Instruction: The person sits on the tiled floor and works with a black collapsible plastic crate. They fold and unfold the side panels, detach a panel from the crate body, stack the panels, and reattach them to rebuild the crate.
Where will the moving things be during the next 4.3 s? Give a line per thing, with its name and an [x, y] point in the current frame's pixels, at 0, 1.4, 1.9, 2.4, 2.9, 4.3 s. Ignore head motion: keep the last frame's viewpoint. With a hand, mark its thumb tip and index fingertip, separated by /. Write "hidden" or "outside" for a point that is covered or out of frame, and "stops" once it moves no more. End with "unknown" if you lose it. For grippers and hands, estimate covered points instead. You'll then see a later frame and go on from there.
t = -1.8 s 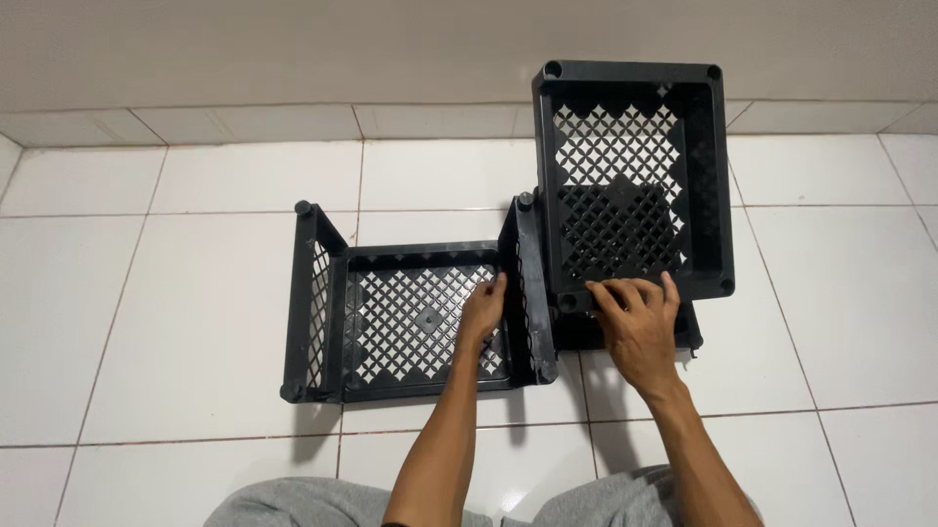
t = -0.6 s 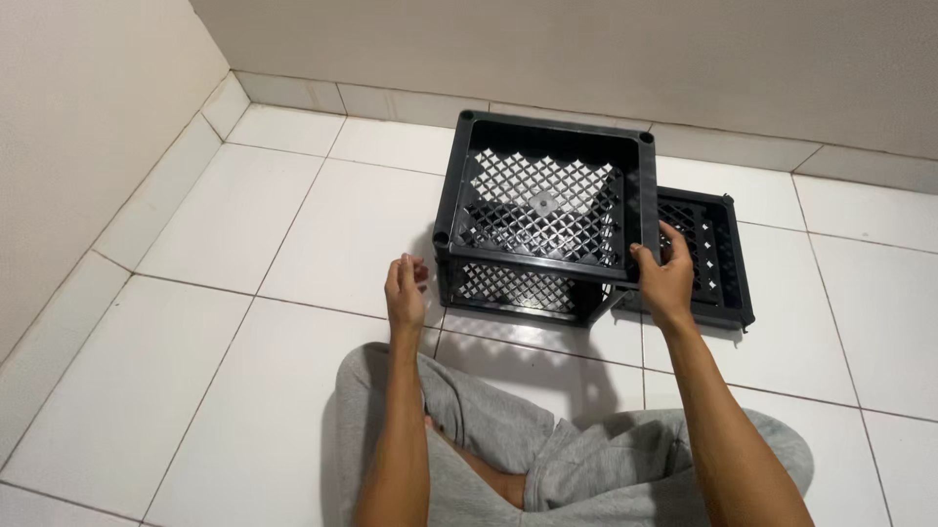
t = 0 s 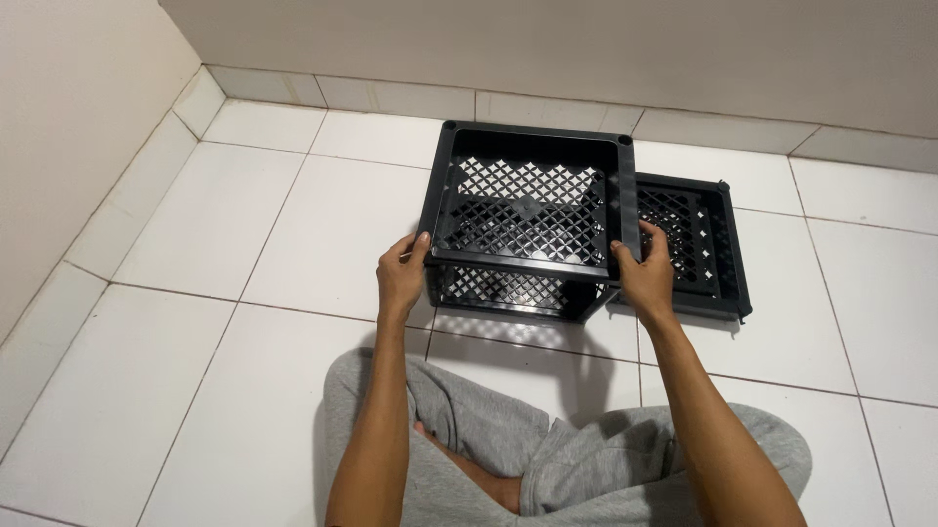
black plastic lattice tray: [529, 203] [529, 209] [526, 207] [527, 224] [527, 228] [527, 209]
left hand: [426, 234]/[424, 236] [416, 258]/[414, 247] [410, 224]/[420, 225] [442, 160]/[439, 180] [441, 158]/[438, 161] [536, 272]/[525, 246]
right hand: [617, 245]/[635, 226] [626, 271]/[639, 251] [638, 217]/[647, 209] [636, 166]/[620, 174] [628, 171]/[625, 171] [639, 294]/[711, 286]

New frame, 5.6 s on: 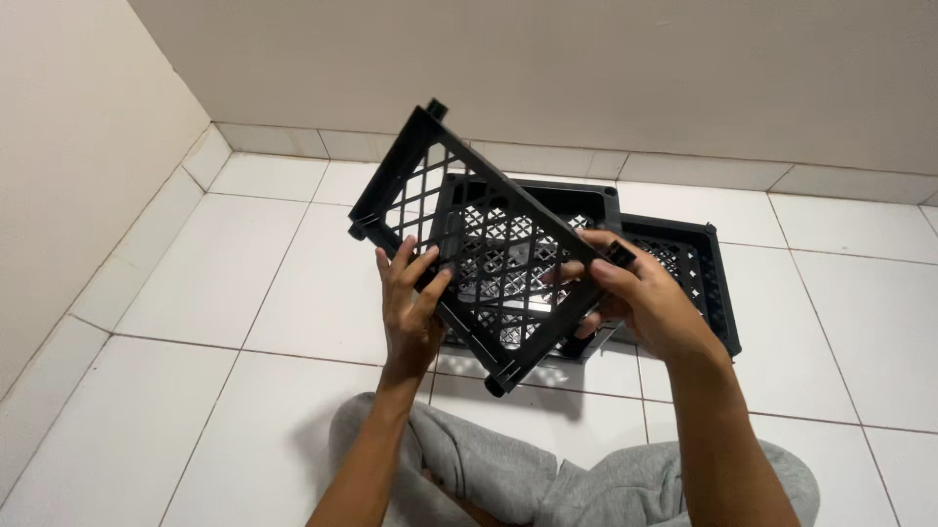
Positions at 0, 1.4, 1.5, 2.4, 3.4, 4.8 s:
black lattice side panel: [487, 246] [438, 198] [422, 189] [429, 194] [433, 207] [433, 207]
left hand: [456, 284]/[453, 270] [436, 292]/[422, 282] [431, 291]/[420, 281] [434, 290]/[421, 281] [516, 340]/[505, 324] [642, 367]/[646, 320]
right hand: [605, 254]/[566, 242] [426, 276]/[431, 241] [418, 275]/[423, 236] [436, 225]/[444, 199] [678, 311]/[680, 308] [749, 332]/[749, 294]

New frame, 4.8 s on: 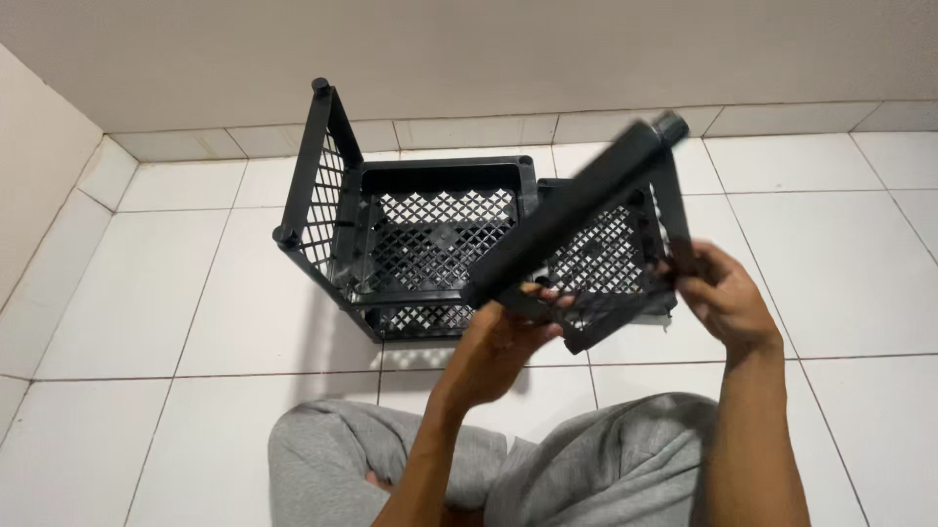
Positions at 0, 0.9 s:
black lattice side panel: [594, 242] [572, 178]
left hand: [556, 336]/[557, 287] [550, 294]/[538, 252]
right hand: [672, 282]/[670, 243] [556, 244]/[595, 184]

